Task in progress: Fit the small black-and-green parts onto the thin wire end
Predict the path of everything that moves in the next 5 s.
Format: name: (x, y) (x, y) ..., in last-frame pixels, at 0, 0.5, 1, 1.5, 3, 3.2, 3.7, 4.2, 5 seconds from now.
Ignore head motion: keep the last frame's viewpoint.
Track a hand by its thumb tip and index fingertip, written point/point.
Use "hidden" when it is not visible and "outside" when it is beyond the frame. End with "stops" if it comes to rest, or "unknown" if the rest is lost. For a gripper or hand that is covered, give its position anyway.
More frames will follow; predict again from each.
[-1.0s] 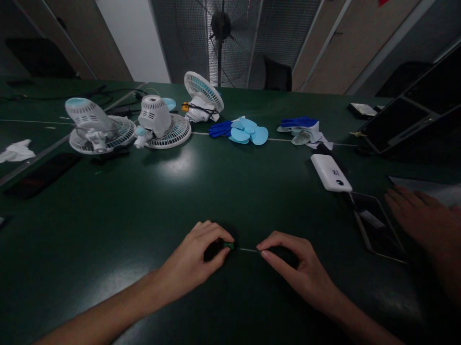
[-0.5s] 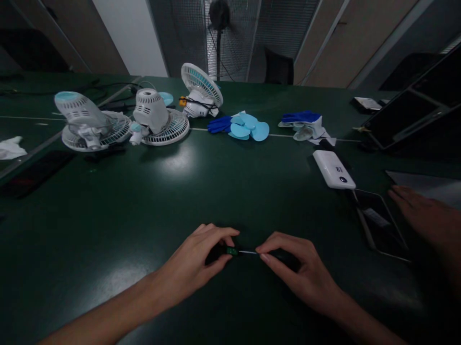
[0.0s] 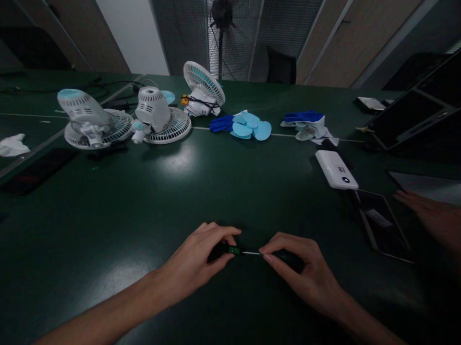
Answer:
small black plastic housing: (236, 251) (234, 251) (237, 250) (221, 240) (122, 178) (122, 178) (123, 177) (127, 176) (196, 212)
left hand: (227, 255)/(241, 236) (229, 256)/(243, 236) (228, 256)/(242, 236) (210, 242)/(226, 237) (98, 182)/(92, 175) (96, 182)/(96, 173) (119, 178)/(117, 170) (127, 179)/(122, 173) (193, 217)/(198, 212)
right hand: (264, 255)/(259, 258) (263, 256)/(259, 258) (263, 253)/(256, 252) (267, 250)/(260, 248) (267, 251)/(259, 248) (267, 251)/(259, 248) (266, 251)/(259, 248) (267, 251)/(259, 249) (263, 253)/(256, 252)

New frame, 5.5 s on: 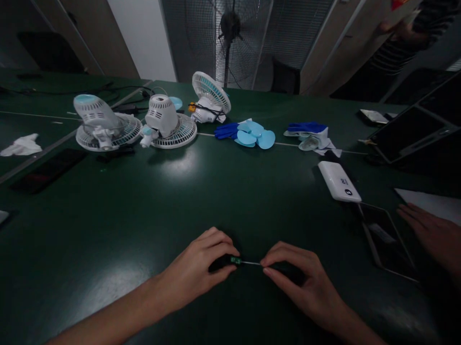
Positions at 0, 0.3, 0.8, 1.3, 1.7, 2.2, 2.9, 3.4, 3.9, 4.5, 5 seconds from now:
thin metal-tipped tool with dark handle: (268, 265) (267, 266) (271, 258) (275, 257) (276, 256) (275, 255) (274, 257) (273, 254) (273, 255) (272, 258) (271, 259)
small black plastic housing: (236, 261) (236, 261) (238, 262) (209, 238) (128, 177) (128, 178) (128, 178) (128, 178) (133, 176) (129, 176) (128, 175)
tiny green circuit board: (236, 261) (235, 260) (242, 293) hidden hidden hidden hidden hidden hidden hidden hidden
left hand: (233, 269)/(243, 256) (234, 267)/(243, 259) (234, 268)/(242, 260) (198, 247)/(210, 241) (125, 185)/(125, 175) (106, 180)/(105, 173) (116, 178)/(110, 171) (118, 180)/(114, 171) (129, 182)/(127, 173) (126, 179)/(122, 173) (125, 179)/(123, 172)
right hand: (266, 269)/(262, 269) (265, 269)/(260, 271) (270, 262)/(267, 261) (272, 260)/(269, 258) (273, 259)/(269, 257) (273, 259)/(269, 257) (273, 259)/(269, 257) (272, 256)/(268, 253) (273, 259)/(269, 257) (271, 260)/(266, 258) (270, 261)/(265, 259)

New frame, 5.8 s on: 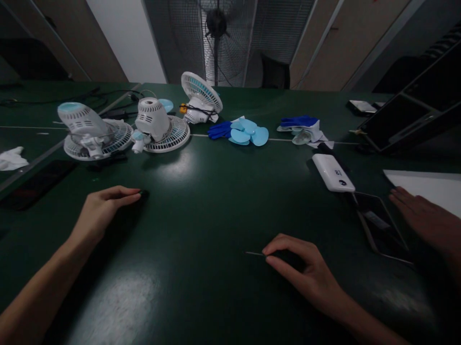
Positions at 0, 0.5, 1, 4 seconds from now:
small black plastic housing: (143, 194) (239, 252) (238, 254) (112, 185)
left hand: (144, 196)/(141, 192) (237, 254)/(240, 254) (233, 260)/(244, 243) (103, 193)/(107, 186)

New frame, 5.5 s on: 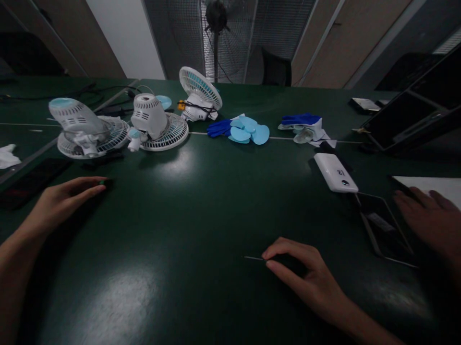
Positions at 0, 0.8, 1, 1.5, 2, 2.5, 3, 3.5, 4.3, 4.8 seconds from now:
small black plastic housing: (107, 183) (108, 184) (108, 184) (110, 184) (110, 184) (196, 218) (233, 258) (232, 258) (181, 208) (118, 184)
tiny green circuit board: hidden (106, 184) (106, 183) (108, 183) (108, 183) (193, 218) (231, 256) (231, 256) (174, 207) (109, 186)
left hand: (104, 189)/(104, 181) (108, 191)/(104, 182) (107, 191)/(103, 183) (108, 191)/(106, 182) (109, 190)/(106, 181) (192, 223)/(196, 210) (228, 264)/(234, 252) (231, 266)/(237, 258) (175, 214)/(179, 206) (120, 192)/(115, 184)

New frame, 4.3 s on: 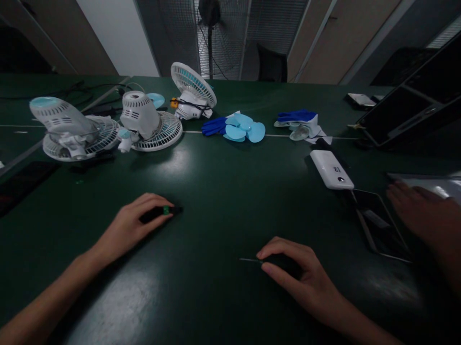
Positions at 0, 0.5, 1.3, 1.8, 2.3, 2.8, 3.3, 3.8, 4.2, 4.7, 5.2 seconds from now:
small black plastic housing: (174, 210) (108, 188) (108, 189) (108, 189) (108, 189) (108, 189) (108, 189) (108, 189) (109, 189) (108, 189) (121, 191)
tiny green circuit board: (166, 210) (97, 190) (52, 188) hidden hidden hidden hidden (100, 187) (103, 187) (101, 189) (118, 190)
left hand: (168, 218)/(172, 208) (110, 196)/(105, 188) (52, 195)/(64, 182) (58, 194)/(66, 179) unknown

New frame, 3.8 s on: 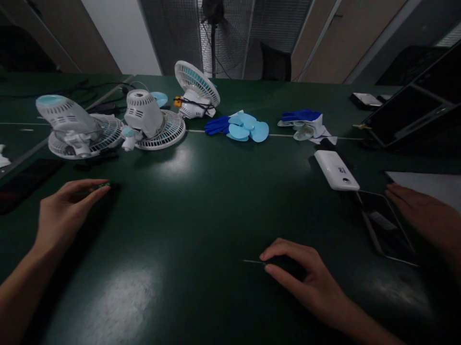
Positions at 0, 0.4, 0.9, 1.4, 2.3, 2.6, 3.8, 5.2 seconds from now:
thin metal-tipped tool with dark handle: (269, 263) (268, 263) (268, 263) (268, 263) (265, 265) (264, 267) (278, 252) (274, 253)
small black plastic housing: (112, 187) (114, 187) (113, 187) (126, 189) (231, 261) (232, 263) hidden (112, 192)
tiny green circuit board: (105, 185) (108, 185) (106, 187) (123, 188) (230, 261) (230, 262) hidden hidden
left hand: (111, 189)/(106, 182) (111, 190)/(107, 183) (112, 191)/(107, 184) (124, 193)/(120, 187) (227, 271)/(236, 258) (227, 267)/(234, 260) (221, 254)/(236, 225) (108, 190)/(104, 181)
right hand: (267, 266)/(260, 262) (267, 267)/(260, 262) (266, 266)/(260, 263) (267, 266)/(260, 262) (264, 271)/(257, 265) (263, 273)/(255, 268) (276, 254)/(270, 249) (273, 256)/(266, 250)

